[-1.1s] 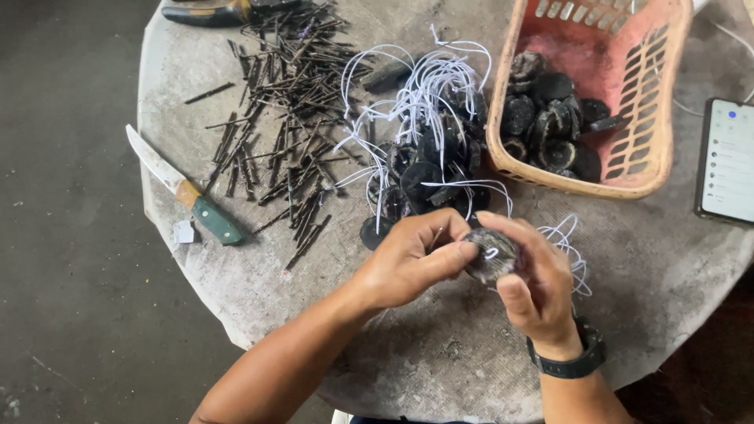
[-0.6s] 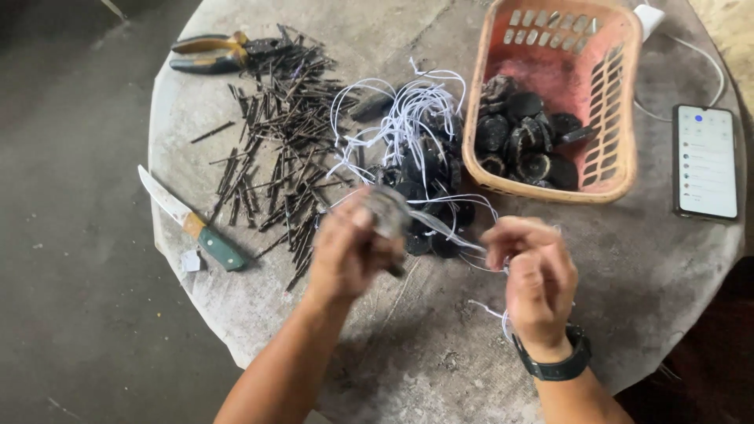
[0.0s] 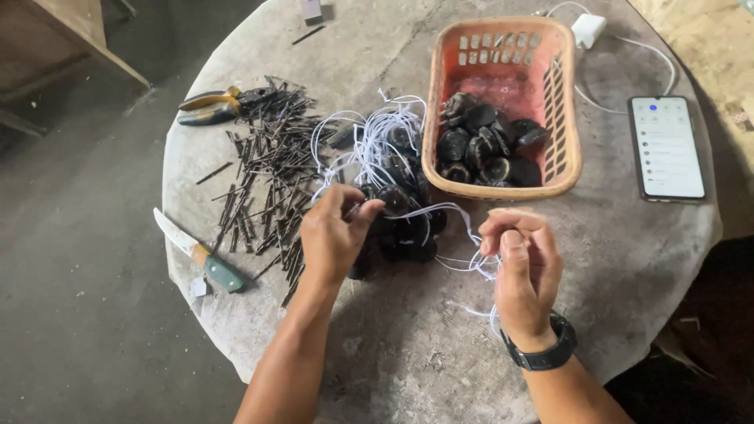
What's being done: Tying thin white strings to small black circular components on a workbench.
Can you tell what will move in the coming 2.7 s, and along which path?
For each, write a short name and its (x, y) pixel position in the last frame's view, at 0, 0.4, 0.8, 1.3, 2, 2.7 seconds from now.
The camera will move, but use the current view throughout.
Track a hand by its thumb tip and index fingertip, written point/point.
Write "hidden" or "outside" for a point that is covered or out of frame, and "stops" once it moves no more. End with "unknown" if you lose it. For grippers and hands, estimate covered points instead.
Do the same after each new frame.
black disc: hidden hidden hidden hidden (492, 135) (456, 228)
dark-handled needle tool: (393, 276) (417, 272) (444, 267) (406, 276) hidden hidden
left hand: (385, 205)/(362, 202) (378, 254)/(389, 244) (433, 266)/(438, 259) (498, 322)/(484, 312) (438, 266)/(434, 263) (431, 240)/(430, 239)
right hand: (511, 232)/(494, 223) (561, 234)/(549, 225) (624, 303)/(636, 283) (524, 133)/(519, 118) (500, 139)/(502, 131) (461, 242)/(477, 231)

